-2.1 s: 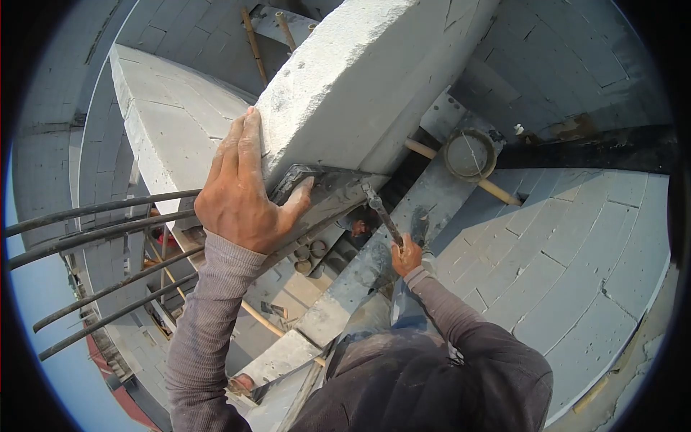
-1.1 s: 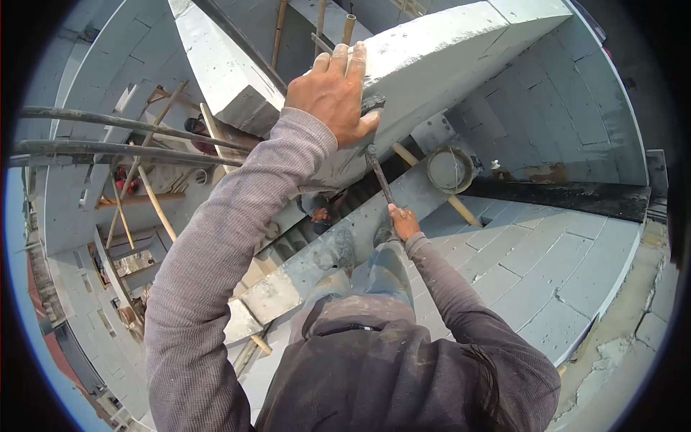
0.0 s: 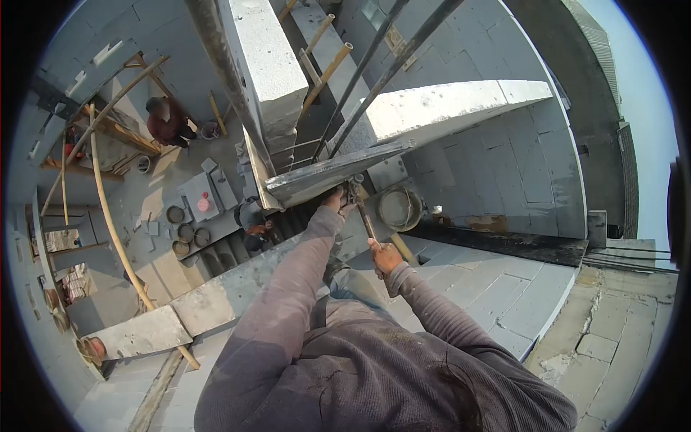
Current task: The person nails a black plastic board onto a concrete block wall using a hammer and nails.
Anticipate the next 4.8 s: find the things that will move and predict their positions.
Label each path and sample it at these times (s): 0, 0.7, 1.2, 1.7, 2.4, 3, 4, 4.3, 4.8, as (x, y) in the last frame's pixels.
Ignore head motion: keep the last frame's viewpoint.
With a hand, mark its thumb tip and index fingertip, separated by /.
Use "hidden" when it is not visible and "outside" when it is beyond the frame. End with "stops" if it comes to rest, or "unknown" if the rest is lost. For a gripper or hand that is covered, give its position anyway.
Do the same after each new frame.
claw hammer: (365, 219) (410, 248) (357, 276) (364, 288) (374, 300) (397, 281) (348, 262) (348, 263) (347, 258)
small bunch of nails: hidden hidden hidden (305, 230) (371, 274) (305, 261) (349, 224) (347, 234) (347, 234)
left hand: (337, 186)/(345, 188) (377, 228)/(376, 229) (317, 245)/(319, 247) (314, 233)/(316, 238) (368, 276)/(368, 274) (312, 264)/(316, 265) (353, 226)/(352, 222) (344, 232)/(346, 228) (338, 233)/(341, 231)
right hand: (369, 238)/(375, 260) (411, 252)/(421, 270) (376, 302)/(388, 306) (382, 298)/(375, 313) (383, 301)/(377, 316) (383, 297)/(390, 302) (339, 266)/(341, 271) stops

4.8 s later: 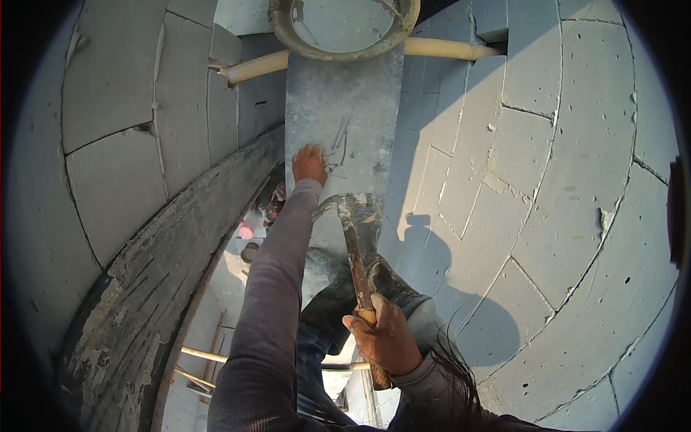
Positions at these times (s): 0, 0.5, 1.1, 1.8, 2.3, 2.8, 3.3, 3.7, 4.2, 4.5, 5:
claw hammer: (356, 270) (393, 354) hidden hidden hidden hidden hidden hidden hidden hidden hidden
left hand: (322, 160)/(321, 152) (293, 373)/(294, 369) outside unknown
right hand: (348, 318)/(364, 315) (382, 373)/(384, 373) unknown

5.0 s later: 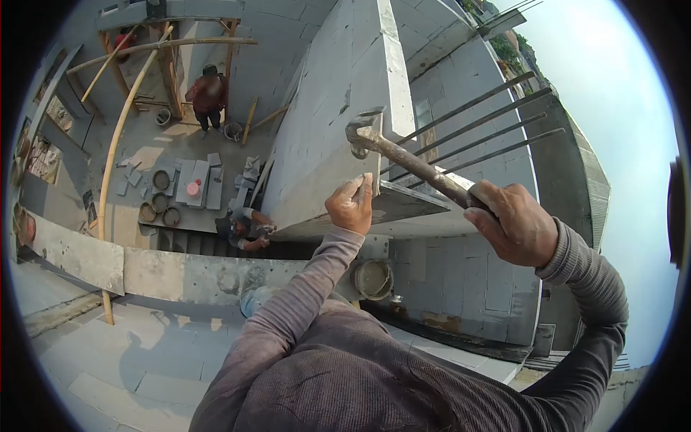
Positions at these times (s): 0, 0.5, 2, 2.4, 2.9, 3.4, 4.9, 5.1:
claw hammer: (419, 168) (407, 171) (421, 169) (398, 152) (392, 147) (400, 168) (349, 116) (382, 160)
left hand: (366, 177)/(364, 176) (370, 178)/(368, 178) (392, 193)/(372, 168) stops
right hand: (468, 218)/(477, 209) (454, 208)/(464, 200) (466, 212)/(476, 203) (452, 194)/(460, 185) (451, 189)/(458, 178) (455, 195)/(462, 187) (425, 154)/(443, 156) (440, 183)/(451, 177)

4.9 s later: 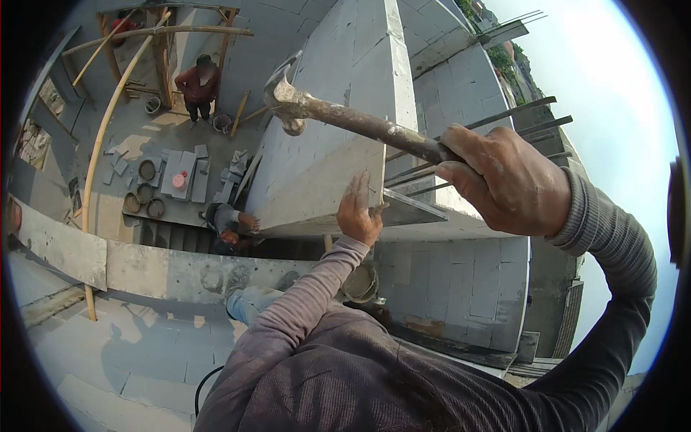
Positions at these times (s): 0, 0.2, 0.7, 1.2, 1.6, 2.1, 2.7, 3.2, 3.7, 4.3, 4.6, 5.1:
claw hammer: (367, 124) (393, 173) (364, 119) (404, 191) (399, 195) (377, 156) (401, 192) (386, 167) (377, 158) (391, 188) (402, 204) (430, 260)
left hand: (390, 201)/(366, 175) (388, 201)/(365, 175) (391, 201)/(366, 174) (388, 203)/(364, 178) (388, 204)/(364, 179) (390, 203)/(363, 174) (388, 204)/(363, 179) (387, 204)/(358, 176) (389, 204)/(359, 178) (388, 203)/(360, 177) (387, 202)/(361, 175) (398, 231)/(395, 182)
right hand: (448, 175)/(463, 177) (454, 203)/(464, 196) (450, 186)/(462, 177) (452, 212)/(461, 204) (448, 217)/(458, 209) (451, 213)/(463, 204) (452, 217)/(466, 212) (454, 208)/(468, 201) (455, 207)/(465, 196) (453, 224)/(467, 214) (456, 234)/(467, 222) (428, 274)/(433, 271)

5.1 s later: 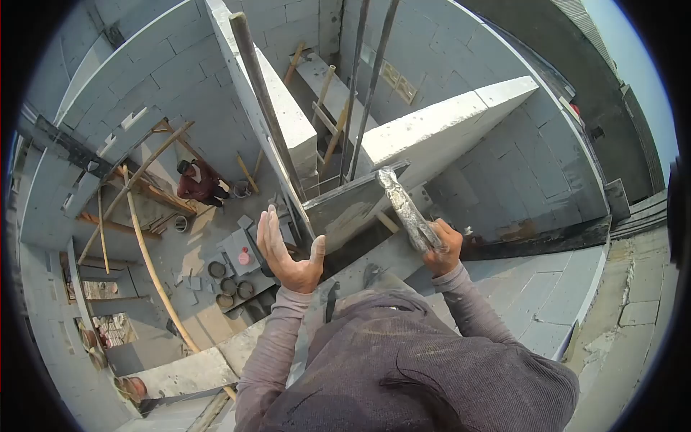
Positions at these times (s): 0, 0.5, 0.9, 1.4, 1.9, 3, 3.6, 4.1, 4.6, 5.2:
claw hammer: (412, 218) (466, 191) (470, 157) (397, 120) (397, 126) (399, 127) (399, 132) (398, 134) (401, 129) (397, 128)
left hand: (328, 238)/(277, 213) (395, 174)/(389, 117) (395, 170)/(386, 119) (391, 157)/(381, 126) (211, 264)/(216, 242) (277, 193)/(289, 182) (276, 183)/(297, 173) (210, 226)/(217, 225) (268, 173)/(291, 161) (274, 171)/(293, 161)
right hand: (420, 233)/(423, 227) (444, 214)/(444, 217) (445, 180)/(449, 175) (401, 165)/(404, 139) (402, 166)/(404, 135) (402, 161)/(405, 132) (405, 161)/(405, 132) stops

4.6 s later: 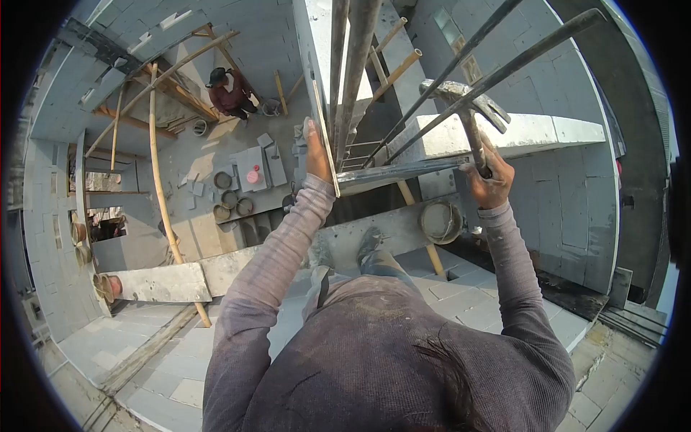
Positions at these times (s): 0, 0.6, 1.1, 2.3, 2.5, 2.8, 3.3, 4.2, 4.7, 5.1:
claw hammer: (471, 130) (467, 126) (466, 131) (460, 131) (463, 134) (486, 161) (398, 259) (301, 275) (327, 234) (322, 248)
left hand: (300, 121)/(332, 114) (308, 120)/(334, 114) (301, 121)/(320, 121) (436, 172)/(455, 121) (435, 170)/(459, 119) (438, 170)/(464, 121) (439, 167)/(468, 119) (447, 152)/(456, 107) (449, 167)/(462, 116) (446, 169)/(459, 112)
right hand: (463, 164)/(475, 138) (463, 167)/(478, 141) (465, 167)/(479, 144) (466, 168)/(482, 147) (463, 168)/(480, 149) (480, 189)/(498, 183) (392, 276)/(394, 281) (306, 286)/(317, 283) (310, 278)/(318, 277) (320, 270)/(328, 272)

